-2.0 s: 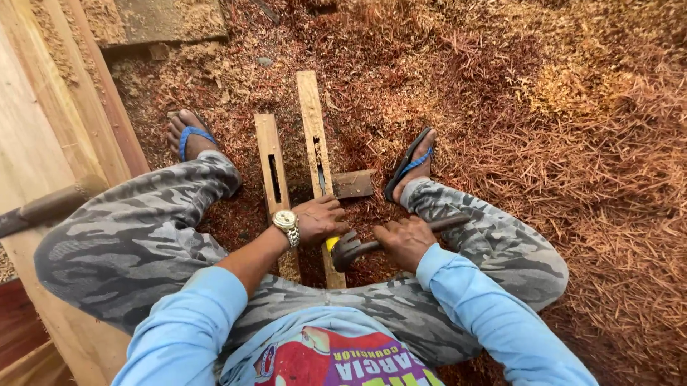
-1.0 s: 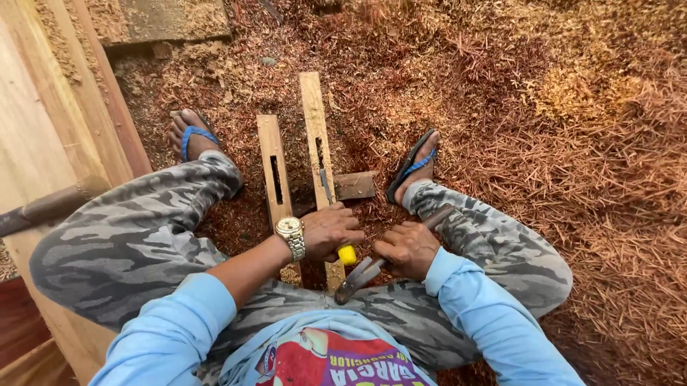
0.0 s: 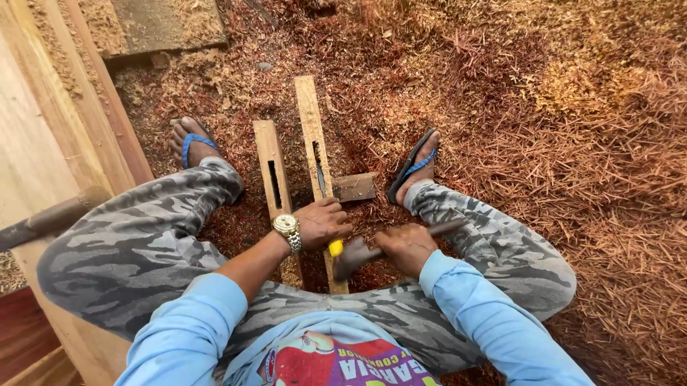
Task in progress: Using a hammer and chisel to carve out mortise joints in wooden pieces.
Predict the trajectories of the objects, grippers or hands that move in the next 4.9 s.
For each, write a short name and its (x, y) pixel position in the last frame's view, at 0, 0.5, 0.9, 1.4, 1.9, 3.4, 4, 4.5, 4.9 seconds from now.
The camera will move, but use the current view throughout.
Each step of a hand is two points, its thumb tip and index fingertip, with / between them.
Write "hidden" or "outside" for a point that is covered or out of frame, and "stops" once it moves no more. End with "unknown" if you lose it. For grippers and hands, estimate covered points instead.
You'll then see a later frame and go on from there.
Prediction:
claw hammer with dark handle: (389, 247) (386, 247) (386, 255) (384, 246) (391, 200) (426, 226) (423, 139) (464, 136) (416, 151)
yellow-handled chisel: (330, 218) (332, 209) (329, 218) (327, 219) (319, 171) (322, 144) (318, 139) (302, 135) (283, 144)
left hand: (338, 230)/(345, 227) (340, 235)/(349, 230) (338, 241)/(345, 233) (337, 225)/(346, 224) (346, 169)/(342, 160) (347, 142)/(327, 145) (347, 137)/(332, 149) (333, 110)/(324, 124) (313, 130)/(302, 142)
right hand: (381, 256)/(383, 249) (384, 256)/(388, 239) (385, 262)/(383, 252) (386, 250)/(388, 242) (387, 221)/(390, 207) (355, 192)/(369, 175) (393, 170)/(416, 137) (426, 148)/(439, 139) (388, 173)/(400, 161)

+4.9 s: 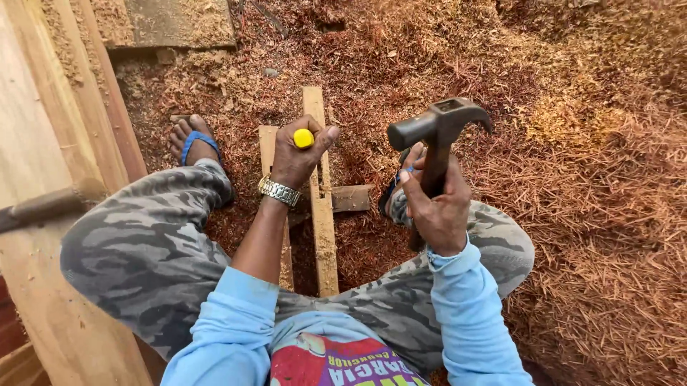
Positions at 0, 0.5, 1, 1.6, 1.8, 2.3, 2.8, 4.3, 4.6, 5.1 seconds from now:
claw hammer with dark handle: (437, 155) (392, 181) (373, 204) (370, 217) (343, 181) (366, 168) (440, 164) (515, 147) (510, 149) (507, 134)
yellow-handled chisel: (305, 142) (302, 145) (310, 158) (316, 159) (318, 159) (322, 157) (327, 160) (321, 178) (317, 129) (319, 107)
left hand: (336, 131)/(323, 142) (332, 134)/(320, 146) (337, 142)/(324, 151) (340, 146)/(328, 154) (338, 155)/(337, 151) (333, 157)/(330, 157) (310, 183)/(300, 181) (345, 196)/(324, 216) (333, 75)/(325, 103) (337, 93)/(329, 109)
right hand: (408, 173)/(421, 164) (370, 200)/(403, 164) (349, 200)/(364, 182) (345, 205)/(360, 185) (356, 202)/(361, 178) (371, 192)/(376, 176) (410, 176)/(417, 172) (503, 147)/(492, 138) (500, 147)/(489, 136) (494, 137)/(482, 127)

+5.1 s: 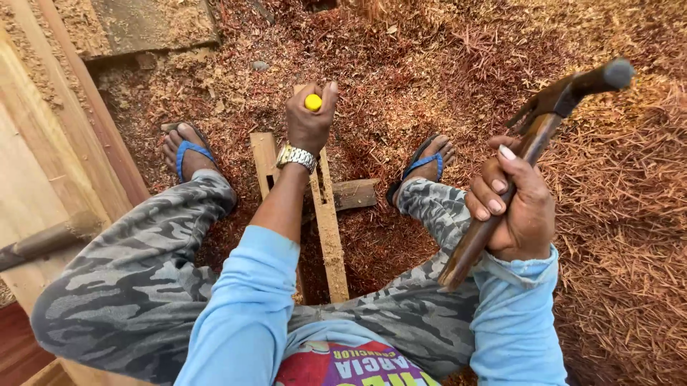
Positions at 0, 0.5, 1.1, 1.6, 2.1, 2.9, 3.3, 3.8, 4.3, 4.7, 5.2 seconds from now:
claw hammer with dark handle: (526, 155) (510, 166) (460, 160) (338, 97) (331, 71) (362, 123) (399, 78) (441, 29) (336, 126) (394, 87) (471, 30)
yellow-handled chisel: (312, 108) (304, 118) (310, 112) (316, 105) (310, 109) (324, 193) (301, 114) (307, 123) (314, 132) (296, 128) (304, 128)
left hand: (331, 92)/(324, 110) (319, 91)/(313, 87) (336, 99)/(325, 107) (337, 100)/(329, 108) (334, 107)/(328, 110) (351, 180)/(335, 187) (319, 107)/(312, 115) (327, 105)/(320, 117) (332, 122)/(322, 126) (326, 117)/(320, 129) (326, 110)/(313, 124)
right hand: (510, 159)/(496, 146) (485, 168)/(475, 153) (430, 176)/(446, 138) (370, 97)/(370, 39) (369, 59)/(357, 33) (383, 154)/(368, 101) (410, 122)/(406, 59) (418, 48)/outside (366, 130)/(349, 89) (409, 129)/(400, 72) (419, 58)/outside

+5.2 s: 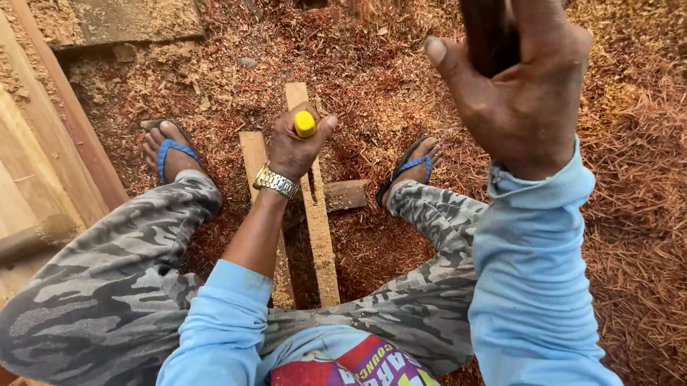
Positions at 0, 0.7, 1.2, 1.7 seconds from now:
claw hammer with dark handle: (492, 32) (417, 61) (399, 112) (451, 168)
yellow-handled chisel: (305, 128) (313, 113) (296, 152) (302, 132)
left hand: (327, 108)/(315, 123) (339, 109)/(328, 113) (332, 145)/(323, 157) (329, 131)/(316, 122)
right hand: (434, 59)/outside (398, 95)/(425, 46) (403, 152)/(406, 101) (416, 192)/(438, 179)

